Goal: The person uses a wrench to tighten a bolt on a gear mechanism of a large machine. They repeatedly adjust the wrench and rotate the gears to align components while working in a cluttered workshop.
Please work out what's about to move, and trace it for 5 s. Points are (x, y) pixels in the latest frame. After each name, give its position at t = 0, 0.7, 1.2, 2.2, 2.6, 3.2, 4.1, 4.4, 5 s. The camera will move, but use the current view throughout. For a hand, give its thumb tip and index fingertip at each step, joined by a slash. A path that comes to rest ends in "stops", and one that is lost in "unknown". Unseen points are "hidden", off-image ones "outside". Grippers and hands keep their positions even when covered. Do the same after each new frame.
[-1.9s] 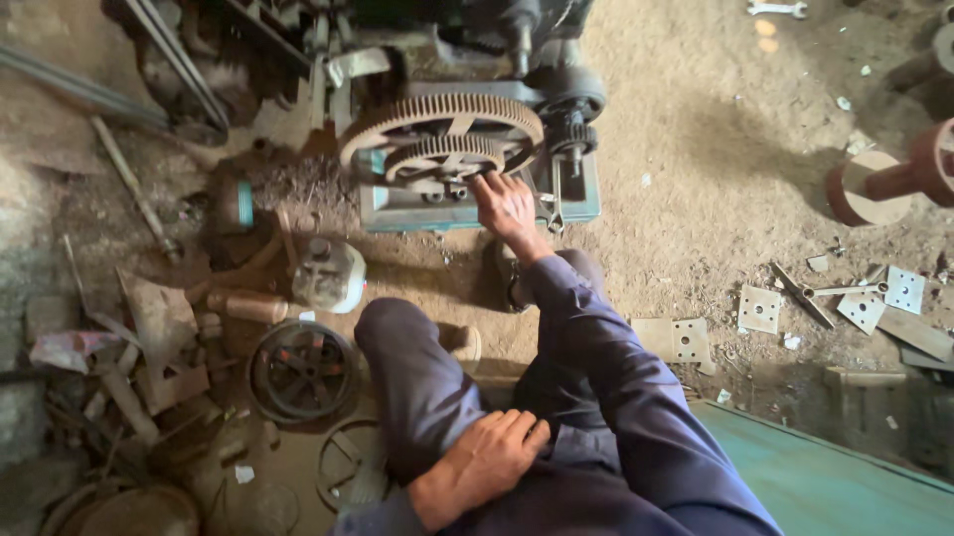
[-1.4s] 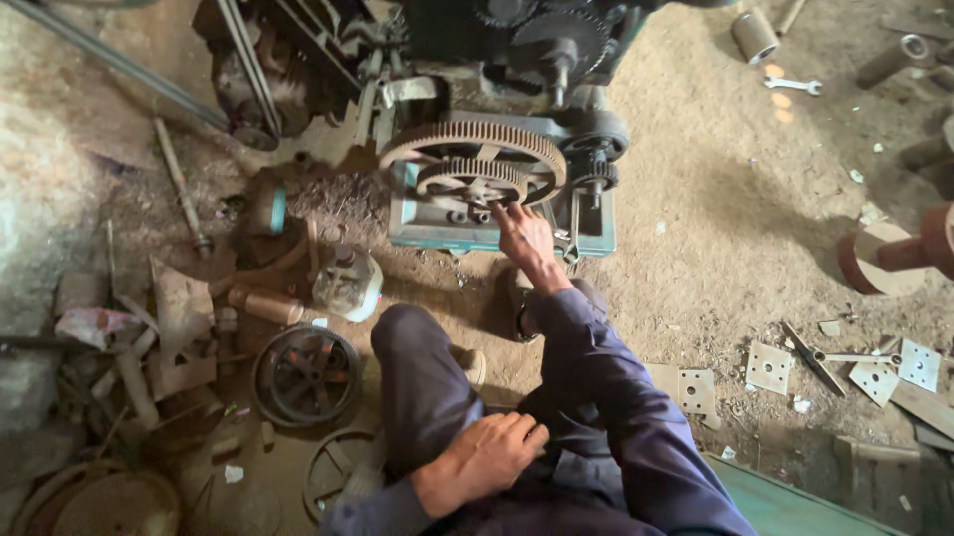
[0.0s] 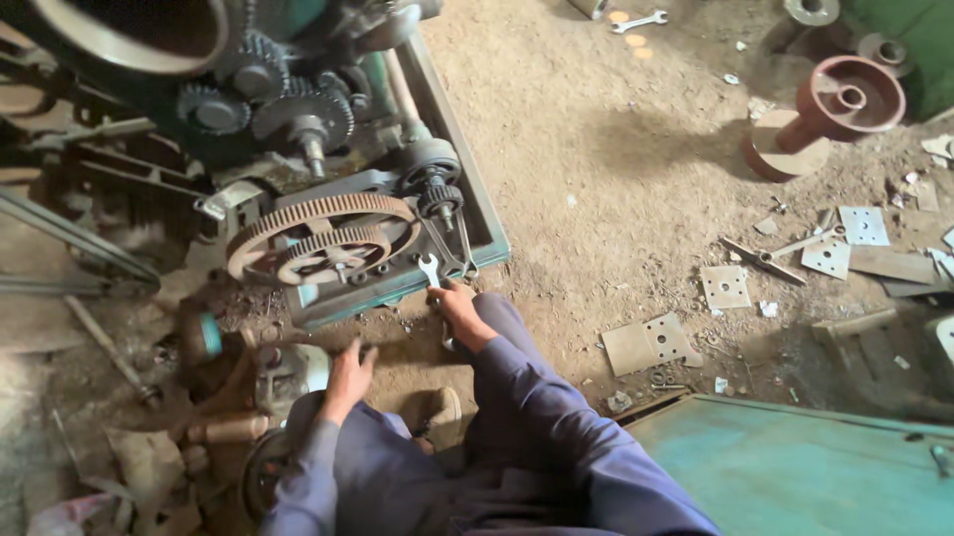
silver open-ended wrench: (441, 301) (439, 280) (437, 284) (432, 285) stops
left hand: (375, 347)/(361, 339) (345, 331)/(346, 320) (335, 296)/(342, 294) (342, 285)/(343, 286) (344, 287)/(340, 289) (349, 291)/(330, 294) (328, 289)/(342, 289) (335, 287)/(347, 286) (339, 288)/(346, 286)
right hand: (429, 289)/(428, 292) (434, 270)/(433, 269) (429, 272)/(427, 268) (420, 278)/(422, 279) stops

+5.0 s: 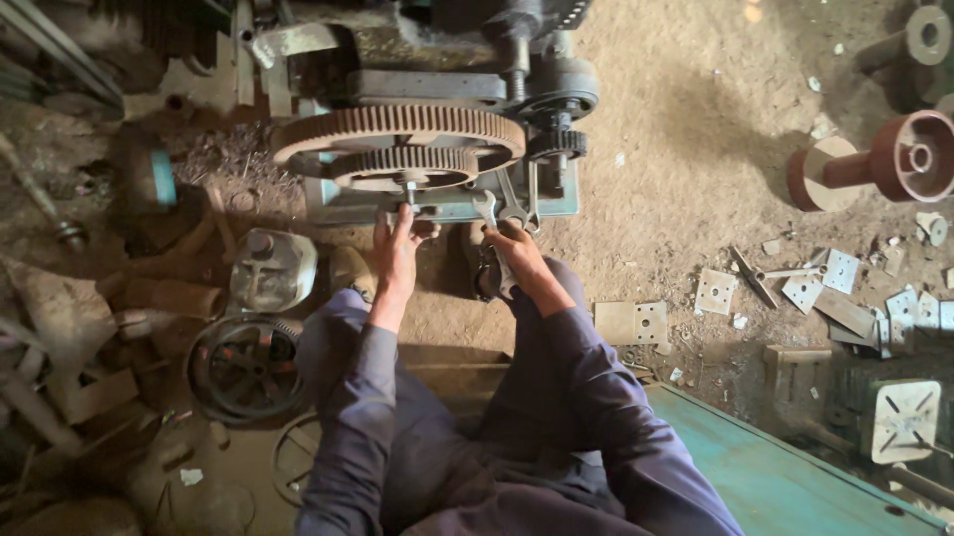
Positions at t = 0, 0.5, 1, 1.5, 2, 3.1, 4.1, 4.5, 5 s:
left hand: (404, 210)/(407, 207) (391, 217)/(398, 214) (384, 213)/(383, 212) (389, 208)/(403, 211) (391, 208)/(407, 213) (395, 211)/(407, 208) (417, 215)/(400, 207) (432, 244)/(418, 226) (410, 208)/(404, 208)

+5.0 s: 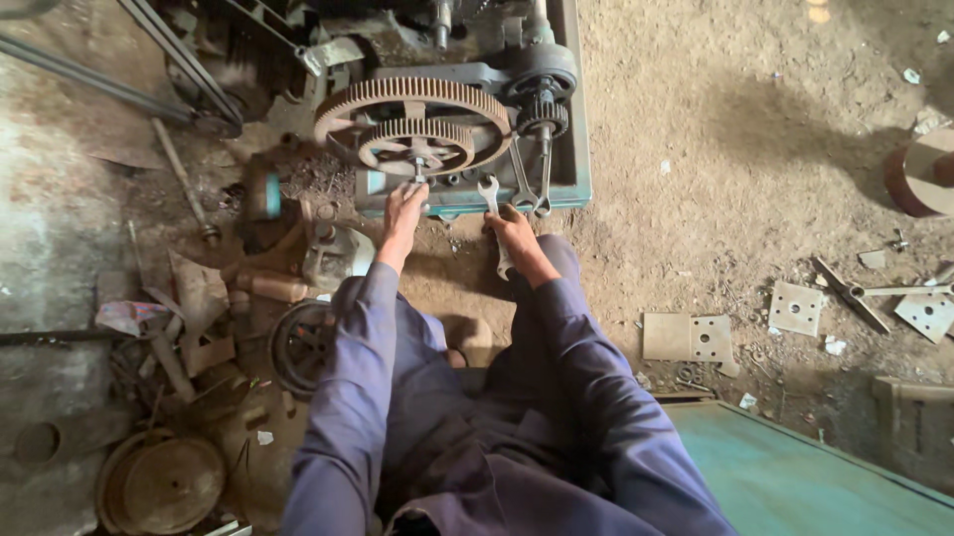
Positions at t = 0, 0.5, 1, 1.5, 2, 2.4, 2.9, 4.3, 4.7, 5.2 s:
small metal nut: (419, 180) (412, 166) (414, 166) (409, 165) (405, 163) (405, 163) (406, 161) (410, 162) (412, 164) (402, 168)
left hand: (423, 183)/(423, 186) (411, 161)/(391, 171) (414, 165)/(394, 172) (411, 161)/(384, 166) (401, 156)/(377, 167) (401, 157)/(392, 177) (393, 153)/(395, 174) (419, 170)/(400, 166) (418, 166)/(398, 168) (411, 161)/(398, 169)

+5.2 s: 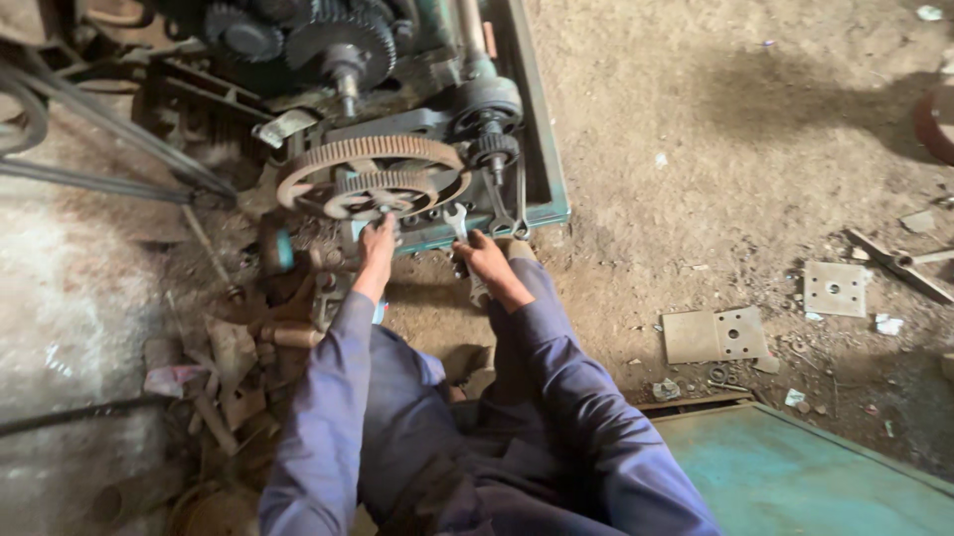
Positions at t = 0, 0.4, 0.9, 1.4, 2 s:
left hand: (389, 206)/(383, 214) (375, 205)/(381, 211) (365, 201)/(359, 206) (370, 207)/(354, 207) (391, 212)/(369, 213)

